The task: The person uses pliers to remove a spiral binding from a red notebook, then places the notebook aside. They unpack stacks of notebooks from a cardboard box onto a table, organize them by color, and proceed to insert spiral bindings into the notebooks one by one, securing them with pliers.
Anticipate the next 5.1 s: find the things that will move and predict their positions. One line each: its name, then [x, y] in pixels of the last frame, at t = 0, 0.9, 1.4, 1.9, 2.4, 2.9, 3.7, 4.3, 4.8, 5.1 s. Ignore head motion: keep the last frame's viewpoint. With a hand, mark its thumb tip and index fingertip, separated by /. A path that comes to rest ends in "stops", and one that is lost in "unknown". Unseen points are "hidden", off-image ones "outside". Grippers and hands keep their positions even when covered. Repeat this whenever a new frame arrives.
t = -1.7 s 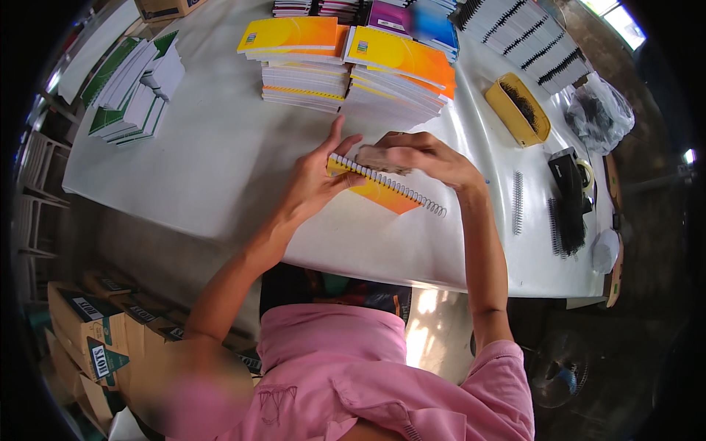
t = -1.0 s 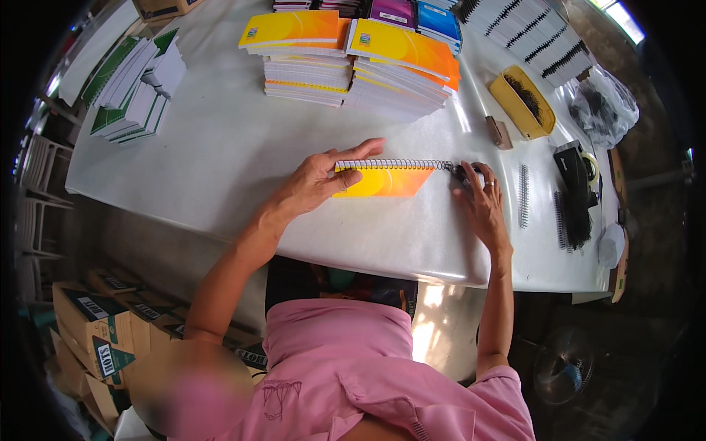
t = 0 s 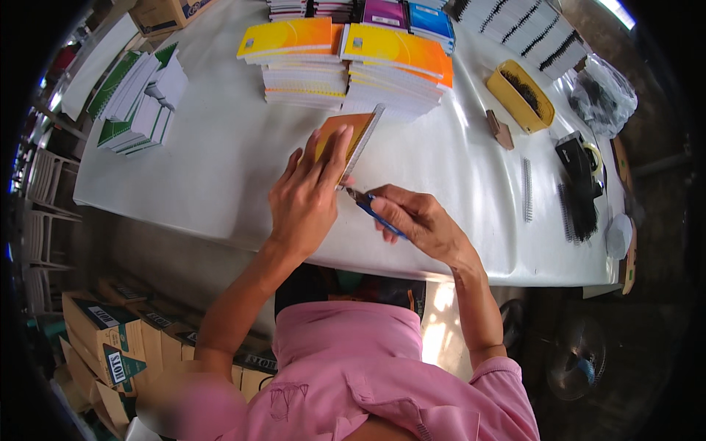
yellow-orange notebook: [344, 138] [208, 159] stops
yellow-orange notebook: [393, 47] [391, 48] [388, 191] [376, 198] [398, 199] [393, 199] [391, 197] [391, 198] [389, 207] [384, 201]
blue-handled pliers: [373, 207] [464, 184] stops
brown rubbing block: [500, 129] [500, 129] [500, 129] [500, 129] [500, 129] [500, 129] [500, 129] [500, 129] [495, 123] [428, 192]
black spiral coil: [527, 190] [527, 190] [527, 190] [527, 190] [527, 187] [538, 179] [467, 192] [474, 200] [466, 223] [453, 210]
left hand: [336, 173]/[351, 127] [300, 124]/[325, 117] [364, 192]/[379, 148] [368, 202]/[337, 124] [406, 201]/[428, 169] [404, 196]/[419, 164] [404, 196]/[421, 163] [410, 200]/[426, 162] [410, 227]/[430, 186] [387, 206]/[399, 151]
right hand: [379, 206]/[375, 213] [402, 80]/[396, 66] [399, 202]/[406, 186] [383, 210]/[392, 198] [523, 163]/[535, 168] [519, 155]/[522, 150] [438, 200]/[436, 187] [438, 200]/[442, 187] [476, 122]/[493, 125] [431, 195]/[421, 181]

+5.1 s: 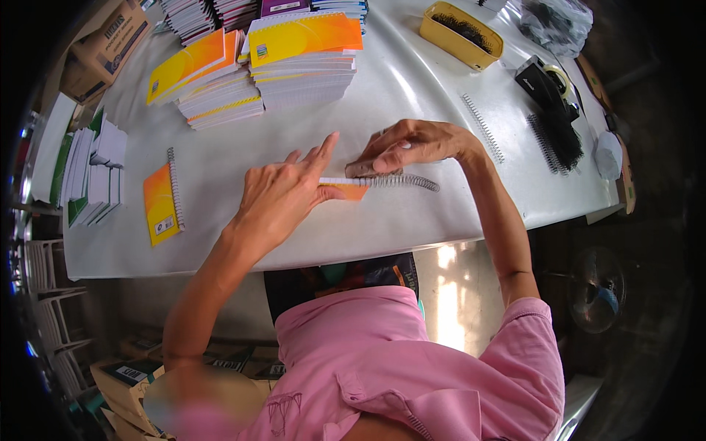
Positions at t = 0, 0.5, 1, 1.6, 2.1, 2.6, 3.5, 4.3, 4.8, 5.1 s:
yellow-orange notebook: [329, 190] [326, 179] [326, 172] [322, 170] [326, 171] [324, 170] [289, 139] [174, 184] [154, 209] [154, 206]
blue-handled pliers: [410, 147] [410, 147] [410, 147] [410, 147] [410, 147] [410, 147] [327, 194] [378, 155] stops
brown rubbing block: [373, 166] [370, 150] [381, 133] [352, 140] [345, 130] [424, 94] stops
black spiral coil: [397, 181] [395, 173] [372, 167] [350, 165] [331, 163] [324, 154] [293, 139] [171, 176] [149, 210] [141, 223]
left hand: [335, 193]/[331, 133] [341, 186]/[332, 129] [329, 177]/[320, 117] [323, 172]/[264, 105] [324, 168]/[270, 108] [310, 171]/[309, 124] [283, 181]/[279, 124] [137, 194]/[144, 157] [170, 185]/[144, 158] [216, 84]/[207, 47]
right hand: [378, 169]/[370, 156] [412, 145]/[371, 146] [391, 137]/[363, 131] [360, 136]/[345, 132] [342, 130]/[330, 127] [422, 111]/[425, 88] [330, 209]/[326, 175] [224, 179]/[209, 159] [278, 195]/[270, 174] [322, 177]/[317, 155]

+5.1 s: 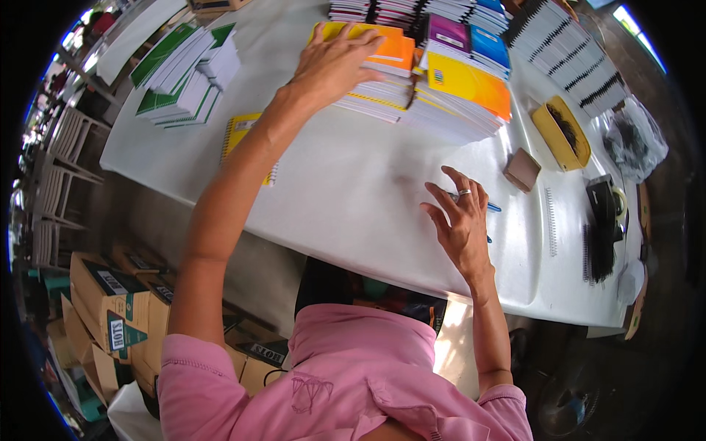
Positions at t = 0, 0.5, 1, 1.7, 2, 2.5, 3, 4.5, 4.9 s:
yellow-orange notebook: [359, 41] [358, 44] [396, 163] [424, 205] [428, 212] [426, 212] [422, 210] stops
brown rubbing block: [522, 170] [522, 170] [522, 170] [522, 170] [522, 170] [522, 170] [522, 170] [475, 209] [488, 195]
black spiral coil: [550, 222] [550, 222] [550, 222] [550, 222] [555, 225] [496, 222] [494, 225] [487, 230] [489, 223]
left hand: [370, 74]/[379, 36] [358, 56]/[387, 31] [373, 199]/[418, 159] [425, 219]/[445, 176] [428, 219]/[452, 188] [433, 216]/[455, 181] [424, 210]/[446, 172] [431, 224]/[436, 184] [430, 220]/[433, 192]
right hand: [427, 207]/[433, 187] [404, 158]/[391, 161] [435, 154]/[425, 154] [434, 217]/[436, 199] [553, 202]/[555, 198] [468, 216]/[465, 206] [467, 219]/[469, 207] [493, 217]/[466, 203] [471, 236]/[488, 186]

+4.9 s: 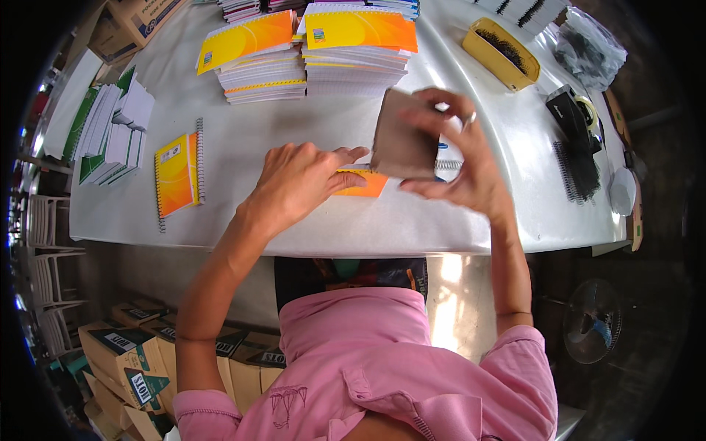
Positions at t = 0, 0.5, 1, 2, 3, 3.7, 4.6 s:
yellow-orange notebook: [347, 182] [342, 181] [340, 186] [345, 185] [342, 161] [337, 168] [340, 181]
brown rubbing block: [406, 136] [424, 151] [421, 154] [388, 164] [395, 124] [392, 120] [389, 127]
black spiral coil: [419, 166] [415, 164] [413, 167] [421, 181] [403, 150] [405, 148] [398, 172]
left hand: [359, 184]/[356, 154] [358, 176]/[355, 158] [353, 184]/[352, 159] [355, 193]/[351, 154] [354, 161]/[343, 132] [345, 173]/[339, 149] [341, 188]/[337, 169]
right hand: [405, 188]/[400, 127] [425, 175]/[418, 155] [422, 187]/[412, 160] [398, 177]/[391, 164] [405, 128]/[392, 122] [381, 161]/[383, 147] [390, 147]/[393, 134]

